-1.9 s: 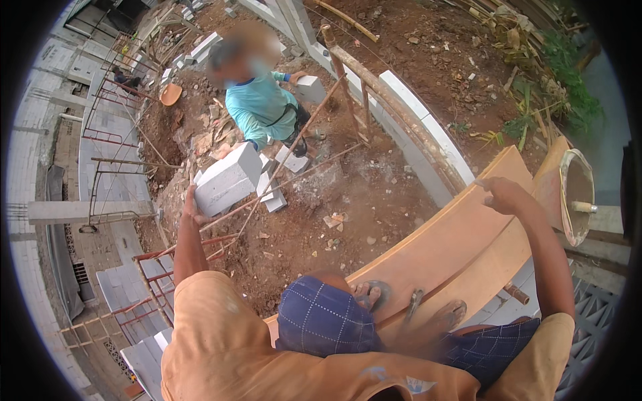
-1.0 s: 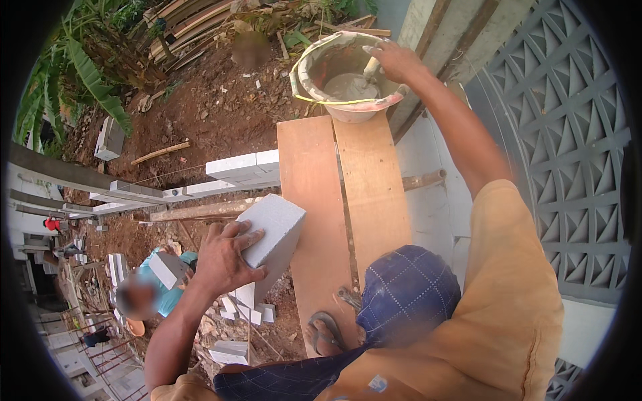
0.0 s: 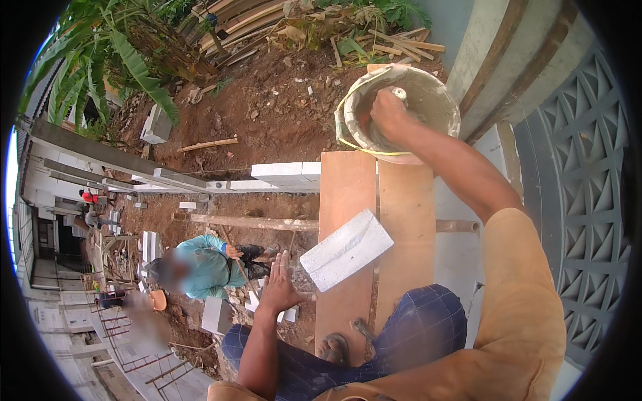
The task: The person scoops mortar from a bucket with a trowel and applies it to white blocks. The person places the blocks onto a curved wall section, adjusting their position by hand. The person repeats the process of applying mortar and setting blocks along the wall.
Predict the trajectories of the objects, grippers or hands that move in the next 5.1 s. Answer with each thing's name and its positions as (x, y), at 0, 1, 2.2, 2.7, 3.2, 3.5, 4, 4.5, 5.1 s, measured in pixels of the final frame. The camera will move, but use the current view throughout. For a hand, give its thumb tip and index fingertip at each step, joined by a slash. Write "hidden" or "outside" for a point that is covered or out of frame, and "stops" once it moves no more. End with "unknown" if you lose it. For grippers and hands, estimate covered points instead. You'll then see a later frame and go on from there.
small white block: (346, 250) (367, 219) (367, 219) (371, 219) (369, 217) (360, 218) (359, 219) (370, 215) (366, 216)
mortar trowel: (398, 97) (394, 198) (451, 259) (402, 114) (395, 132) (417, 147) (423, 188) (391, 240) (432, 250)
left hand: (320, 297)/(291, 248) (345, 254)/(317, 208) (344, 255)/(315, 210) (347, 253)/(322, 207) (347, 254)/(318, 208) (339, 254)/(313, 208) (339, 255)/(314, 209) (351, 250)/(315, 207) (352, 249)/(316, 207)
right hand: (391, 116)/(393, 114) (455, 216)/(447, 191) (480, 280)/(484, 250) (410, 113)/(413, 111) (432, 134)/(416, 121) (471, 173)/(455, 148) (464, 230)/(461, 205) (429, 268)/(422, 242) (472, 271)/(466, 242)

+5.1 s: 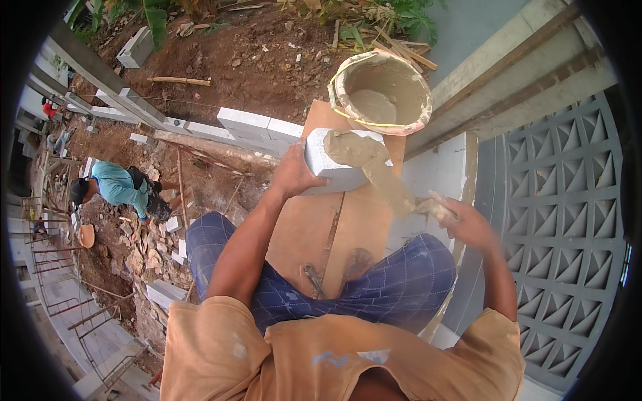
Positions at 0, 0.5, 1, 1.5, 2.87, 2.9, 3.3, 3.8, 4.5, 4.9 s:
small white block: (344, 159) (348, 156) (335, 164) (328, 166) (496, 163) (508, 163) (523, 161) (490, 144) stops
mortar trowel: (401, 195) (361, 192) (402, 165) (411, 115) (390, 114) stops
left hand: (327, 182)/(302, 138) (327, 179)/(301, 137) (306, 192)/(298, 146) (306, 198)/(293, 149) (468, 133)/(443, 96) (467, 141)/(444, 105) (351, 207)/(344, 179) (340, 217)/(338, 187) (331, 216)/(331, 187) (423, 179)/(417, 162)
right hand: (437, 214)/(431, 195) (410, 210)/(395, 186) (428, 190)/(426, 170) (441, 144)/(440, 128) (518, 207)/(536, 186) (527, 203)/(546, 187) (526, 166)/(545, 163) (495, 143)/(510, 137) (489, 142)/(506, 139) (504, 144)/(508, 148)

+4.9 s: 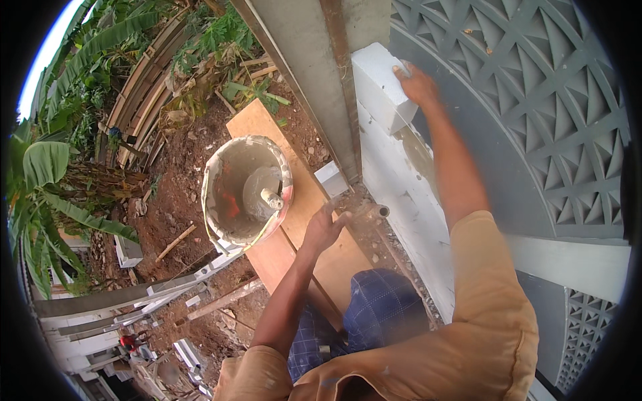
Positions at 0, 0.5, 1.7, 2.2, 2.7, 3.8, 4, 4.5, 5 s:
left hand: (346, 215)/(332, 197) (395, 90)/(369, 96) (392, 92)/(366, 100) (392, 96)/(369, 106) (395, 95)/(372, 104) (345, 80)/(340, 73) (349, 80)/(346, 74) (346, 76)/(344, 70) (366, 81)/(359, 89)
right hand: (392, 69)/(404, 61) (391, 72)/(404, 64) (369, 55)/(386, 50) (367, 60)/(385, 55) (371, 58)/(389, 52) (379, 87)/(381, 89) (368, 70)/(369, 70) (368, 61)/(371, 53) (420, 91)/(431, 81)

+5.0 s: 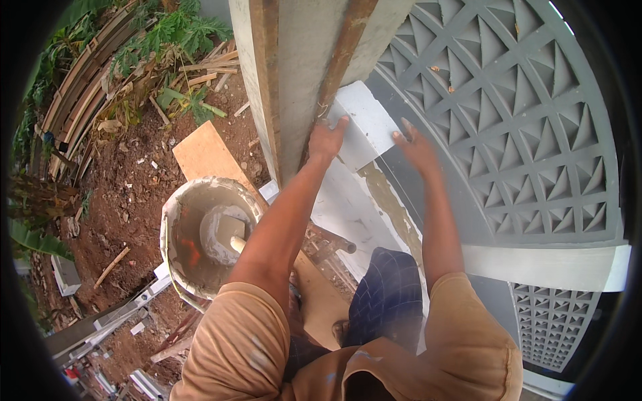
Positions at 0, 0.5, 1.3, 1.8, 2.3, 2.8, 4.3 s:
left hand: (345, 120)/(332, 124) (355, 114)/(335, 116) (348, 107)/(332, 113) (346, 108)/(333, 113) (340, 102)/(324, 114) (346, 134)/(325, 147) (284, 362)/(260, 336)
right hand: (397, 136)/(406, 125) (386, 135)/(393, 126) (381, 133)/(385, 124) (380, 135)/(383, 125) (382, 132)/(386, 123) (355, 305)/(347, 278) outside

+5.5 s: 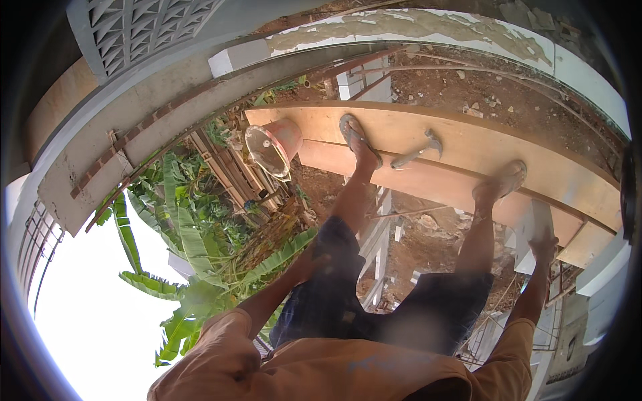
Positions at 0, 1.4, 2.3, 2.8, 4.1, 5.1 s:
mortar bucket with yellow handle: (273, 146) (328, 176) (339, 181) (320, 172) stops
small white block with mortar spots: (532, 235) (259, 120) (282, 127) stops
long white block with chipped corner: (614, 259) (614, 259) (614, 259) (614, 259) (614, 259) (612, 244)
left hand: (328, 256)/(322, 239) (342, 209)/(355, 206) (345, 196)/(365, 195) (331, 198)/(336, 195) (602, 213)/(593, 197) unknown
right hand: (531, 243)/(550, 225) (267, 122)/(262, 99) (391, 145)/(403, 132) (502, 290)/(498, 285) (547, 299)/(553, 293) (567, 289)/(561, 281)

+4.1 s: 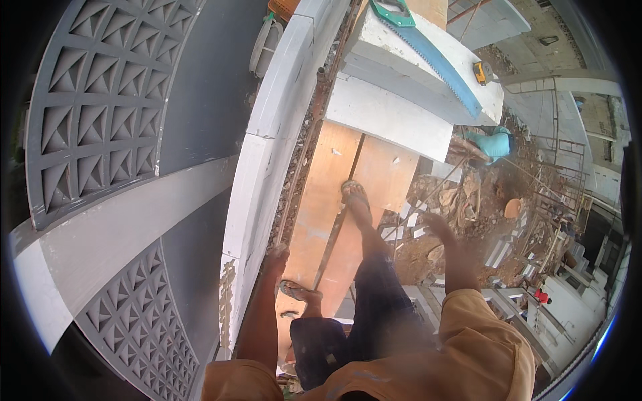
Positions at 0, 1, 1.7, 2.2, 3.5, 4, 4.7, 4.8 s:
long white block with chipped corner: (389, 117) (372, 133) (364, 174) (329, 260) (276, 391) (279, 397) (285, 398) (287, 399)
left hand: (287, 248)/(286, 247) (325, 117)/(307, 116) (307, 167)/(304, 177) (295, 323)/(293, 316) (295, 393)/outside (290, 398)/outside stops
right hand: (422, 228)/(421, 217) (439, 172)/(436, 175) (445, 161)/(440, 169) (374, 159)/(382, 165) (300, 275)/(305, 265) (285, 282)/(288, 274) (261, 373)/(258, 369) (280, 370)/(278, 366)

